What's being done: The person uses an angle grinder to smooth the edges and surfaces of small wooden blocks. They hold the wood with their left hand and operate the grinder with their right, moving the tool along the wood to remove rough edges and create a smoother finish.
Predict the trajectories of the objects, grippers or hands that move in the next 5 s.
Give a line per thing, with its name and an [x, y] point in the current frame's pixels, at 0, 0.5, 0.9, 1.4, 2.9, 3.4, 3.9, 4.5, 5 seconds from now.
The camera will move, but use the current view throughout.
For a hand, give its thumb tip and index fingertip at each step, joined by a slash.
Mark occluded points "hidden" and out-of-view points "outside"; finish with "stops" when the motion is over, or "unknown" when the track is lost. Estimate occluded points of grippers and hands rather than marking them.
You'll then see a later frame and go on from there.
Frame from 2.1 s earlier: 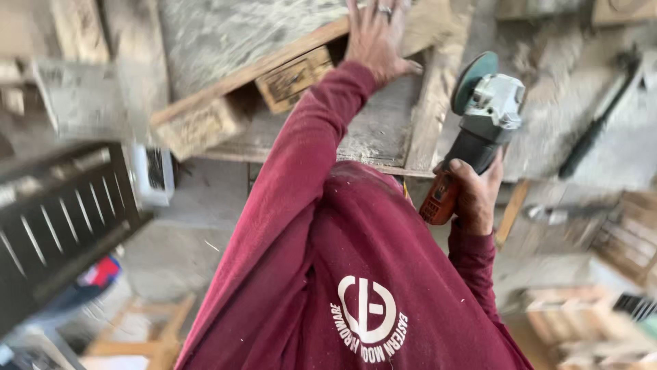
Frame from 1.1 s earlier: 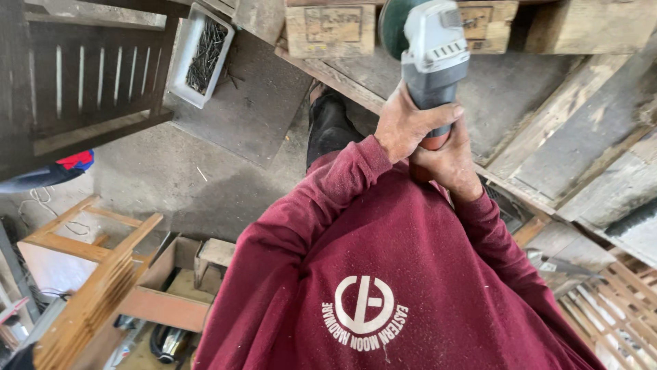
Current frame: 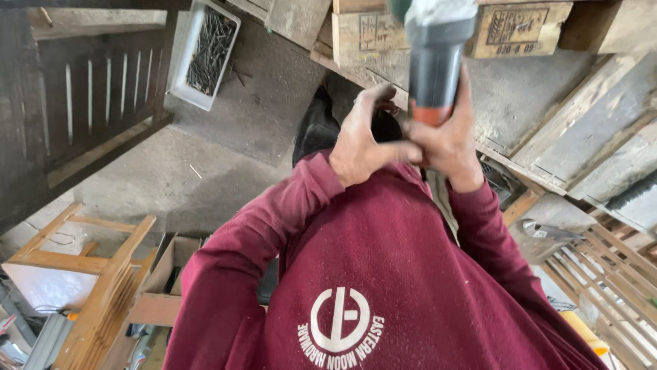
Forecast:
angle grinder with green disc: [436, 57] [390, 89] [426, 84] [450, 77] [471, 86] [388, 98] [447, 101] [446, 117] [443, 106]
left hand: [416, 151]/[389, 84] [418, 104]/[416, 96] [452, 105]/[449, 93] [478, 98]/[473, 86] [503, 104]/[493, 92] [421, 106]/[417, 99] [476, 119]/[470, 108] [479, 131]/[470, 117] [473, 124]/[466, 112]
right hand: [407, 121]/[451, 57] [397, 160]/[428, 89] [417, 154]/[461, 88] [437, 152]/[484, 84] [465, 153]/[508, 91] [406, 163]/[430, 88] [441, 167]/[482, 103] [441, 176]/[479, 116] [441, 174]/[478, 113]

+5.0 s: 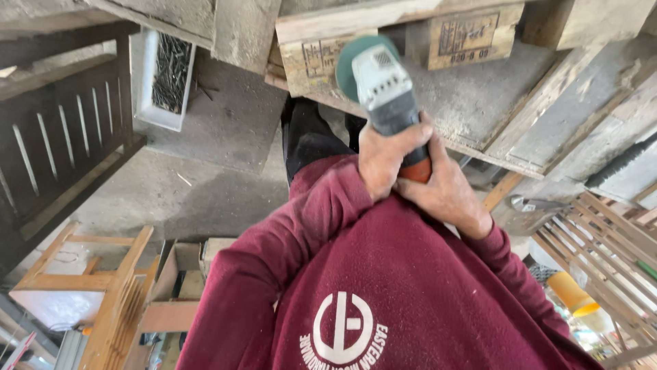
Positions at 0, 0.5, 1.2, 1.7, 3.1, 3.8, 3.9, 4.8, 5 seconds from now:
angle grinder with green disc: [393, 111] [378, 114] [355, 123] [349, 119] [386, 96] [393, 112] [396, 114] [366, 136] [383, 131]
left hand: [424, 129]/[417, 115] [408, 132]/[402, 119] [384, 126]/[377, 112] [380, 128]/[374, 115] [417, 123]/[410, 108] [419, 124]/[411, 109] [422, 130]/[414, 114] [395, 145]/[390, 131] [411, 143]/[406, 129]
right hand: [396, 182]/[430, 115] [385, 182]/[415, 118] [367, 184]/[391, 111] [368, 186]/[389, 126] [389, 172]/[421, 107] [391, 177]/[428, 111] [390, 174]/[428, 109] [376, 193]/[402, 126] [388, 189]/[419, 124]

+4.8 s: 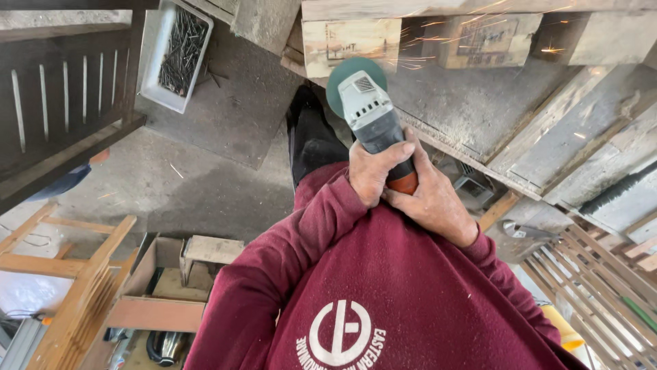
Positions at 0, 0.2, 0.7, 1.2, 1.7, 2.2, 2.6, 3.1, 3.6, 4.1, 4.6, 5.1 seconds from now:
angle grinder with green disc: [378, 132] [395, 128] [421, 118] [346, 117] [402, 111] [375, 120] [366, 116] [357, 114] [368, 107] [376, 118] [397, 123] [404, 111]
left hand: [407, 143]/[402, 130] [423, 142]/[418, 128] [446, 139]/[438, 121] [377, 128]/[374, 116] [430, 129]/[425, 115] [406, 130]/[401, 115] [396, 129]/[391, 111] [386, 118]/[382, 106] [396, 125]/[391, 111] [408, 125]/[404, 110] [425, 131]/[420, 114] [433, 138]/[426, 125]
right hand: [384, 190]/[415, 125] [396, 188]/[432, 125] [406, 180]/[454, 122] [358, 181]/[383, 108] [395, 173]/[438, 111] [379, 181]/[412, 112] [374, 177]/[404, 113] [366, 175]/[394, 101] [374, 175]/[402, 116] [381, 174]/[411, 117] [390, 182]/[430, 120] [398, 184]/[434, 129]

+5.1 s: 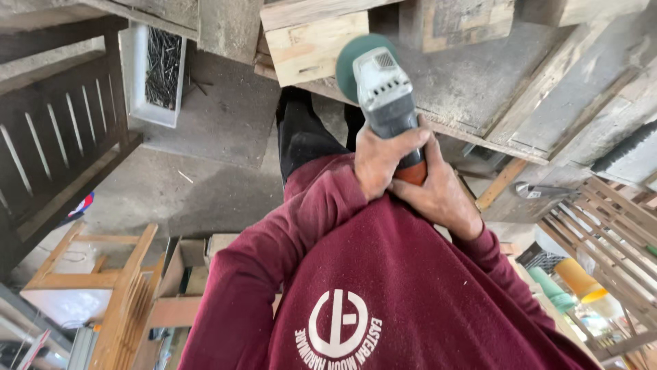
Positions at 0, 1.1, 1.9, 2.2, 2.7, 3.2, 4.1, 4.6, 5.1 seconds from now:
angle grinder with green disc: [391, 115] [369, 132] [352, 133] [367, 134] [415, 126] [369, 131] [407, 92] [486, 77] [524, 57]
left hand: [422, 141]/[415, 127] [399, 147]/[393, 132] [379, 148]/[375, 134] [394, 149]/[391, 132] [437, 152]/[431, 131] [392, 150]/[390, 136] [434, 108]/[429, 99] [519, 93]/[507, 86] [556, 80]/[538, 70]
right hand: [392, 189]/[425, 129] [374, 192]/[403, 127] [361, 194]/[389, 128] [369, 193]/[402, 128] [395, 188]/[442, 136] [358, 192]/[399, 132] [412, 160]/[445, 90] [480, 145]/[526, 77] [511, 128]/[562, 63]

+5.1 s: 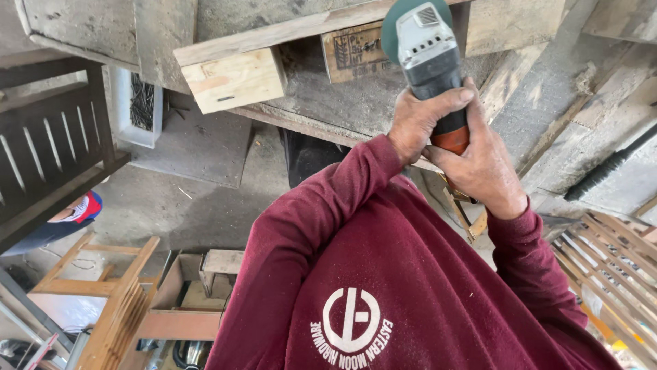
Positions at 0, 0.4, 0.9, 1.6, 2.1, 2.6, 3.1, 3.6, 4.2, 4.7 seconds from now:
angle grinder with green disc: [434, 76] [373, 67] [451, 84] [398, 117] [410, 116] [425, 109] [415, 101] [423, 104] [429, 98] [431, 88]
left hand: [465, 96]/[458, 86] [405, 76]/[407, 71] [479, 108]/[472, 94] [427, 133]/[424, 119] [436, 133]/[435, 124] [453, 128]/[449, 117] [445, 119]/[441, 109] [451, 121]/[449, 111] [457, 119]/[450, 108] [457, 112]/[452, 99]
right hand: [429, 147]/[473, 78] [390, 140]/[417, 58] [433, 155]/[477, 94] [398, 177]/[433, 112] [405, 176]/[446, 113] [417, 172]/[461, 110] [414, 165]/[453, 100] [419, 166]/[458, 101] [416, 163]/[463, 102] [417, 155]/[465, 94]

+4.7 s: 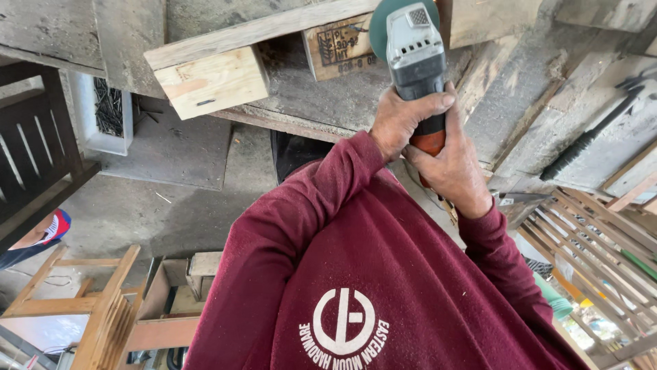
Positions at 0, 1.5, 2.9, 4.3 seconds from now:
angle grinder with green disc: [420, 78] [415, 99] [387, 93] [458, 61]
left hand: [447, 103]/[440, 89] [443, 125]/[436, 110] [417, 109]/[413, 101] [491, 83]/[478, 75]
right hand: [407, 148]/[455, 84] [405, 163]/[449, 104] [388, 164]/[424, 93] [447, 137]/[493, 76]

